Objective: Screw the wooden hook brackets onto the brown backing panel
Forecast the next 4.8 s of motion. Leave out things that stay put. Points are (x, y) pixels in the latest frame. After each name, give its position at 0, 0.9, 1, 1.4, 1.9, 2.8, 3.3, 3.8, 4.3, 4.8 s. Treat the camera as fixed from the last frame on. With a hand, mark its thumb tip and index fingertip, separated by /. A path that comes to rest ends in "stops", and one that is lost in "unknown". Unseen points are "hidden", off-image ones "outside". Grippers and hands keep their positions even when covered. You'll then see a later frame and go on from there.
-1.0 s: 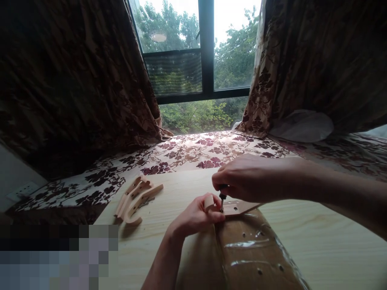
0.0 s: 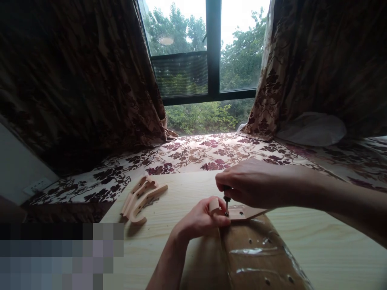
small screwdriver with dark handle: (227, 195) (226, 195) (226, 195) (226, 196) (226, 196) (227, 195) (227, 196) (227, 196) (219, 189) (226, 190)
right hand: (232, 190)/(232, 195) (229, 189)/(231, 194) (227, 189)/(233, 195) (228, 194)/(230, 196) (228, 193)/(231, 195) (228, 195)/(232, 197) (228, 193)/(236, 197) (227, 193)/(234, 196) (218, 188)/(216, 188) (222, 185)/(227, 191)

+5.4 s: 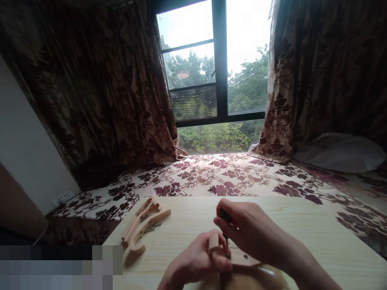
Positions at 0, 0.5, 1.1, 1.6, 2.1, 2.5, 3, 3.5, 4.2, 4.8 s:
right hand: (221, 222)/(226, 227) (220, 218)/(230, 227) (223, 230)/(225, 230) (227, 229)/(230, 231) (227, 232)/(224, 227) (224, 231)/(227, 230) (226, 232)/(225, 228) (223, 232)/(230, 231) (225, 226)/(227, 223) (223, 228)/(227, 229)

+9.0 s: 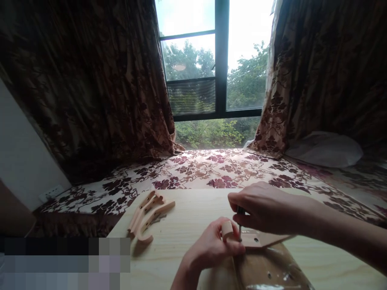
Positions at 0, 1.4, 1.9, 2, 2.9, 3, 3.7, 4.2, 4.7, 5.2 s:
right hand: (240, 216)/(242, 215) (243, 215)/(248, 217) (245, 217)/(242, 217) (246, 217)/(248, 221) (243, 215)/(247, 218) (241, 213)/(249, 219) (242, 214)/(245, 214) (243, 217)/(244, 217) (248, 217)/(241, 215) (245, 216)/(252, 225)

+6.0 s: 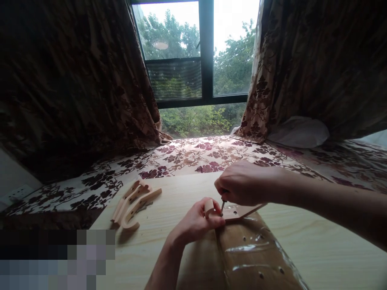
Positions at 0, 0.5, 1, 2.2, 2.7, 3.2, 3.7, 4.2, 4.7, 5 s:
small screwdriver with dark handle: (224, 200) (221, 201) (217, 207) (222, 206) (223, 200) (220, 200) (220, 198) (219, 193) (216, 188) (213, 190)
left hand: (226, 223)/(218, 213) (227, 222)/(218, 214) (230, 223)/(222, 217) (229, 223)/(221, 217) (229, 223)/(222, 216) (229, 223)/(219, 216) (229, 223)/(219, 217) (226, 223)/(220, 214) (229, 219)/(225, 211) (228, 221)/(226, 210)
right hand: (228, 193)/(231, 198) (226, 194)/(230, 201) (220, 200)/(224, 205) (227, 198)/(230, 202) (224, 199)/(228, 199) (217, 192)/(221, 191) (220, 198)/(223, 198) (216, 191)/(217, 193) (214, 190)/(218, 194) (212, 195)/(210, 194)

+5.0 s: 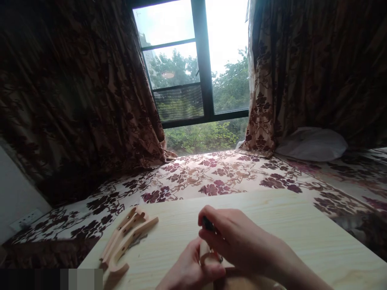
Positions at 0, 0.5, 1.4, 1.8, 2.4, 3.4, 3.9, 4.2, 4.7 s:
small screwdriver with dark handle: (209, 228) (211, 232) (216, 226) (220, 227) (219, 224) (226, 240) (227, 238) (229, 234) (227, 232)
left hand: (227, 273)/(227, 253) (235, 279)/(230, 259) (230, 277)/(220, 263) (232, 275)/(221, 261) (233, 275)/(224, 260) (237, 274)/(228, 251) stops
right hand: (206, 234)/(205, 233) (213, 238)/(198, 226) (211, 232)/(205, 224) (214, 228)/(210, 223) (212, 225)/(213, 221) (230, 238)/(235, 243) (230, 237)/(235, 239) (230, 234)/(231, 230) (227, 233)/(231, 228)

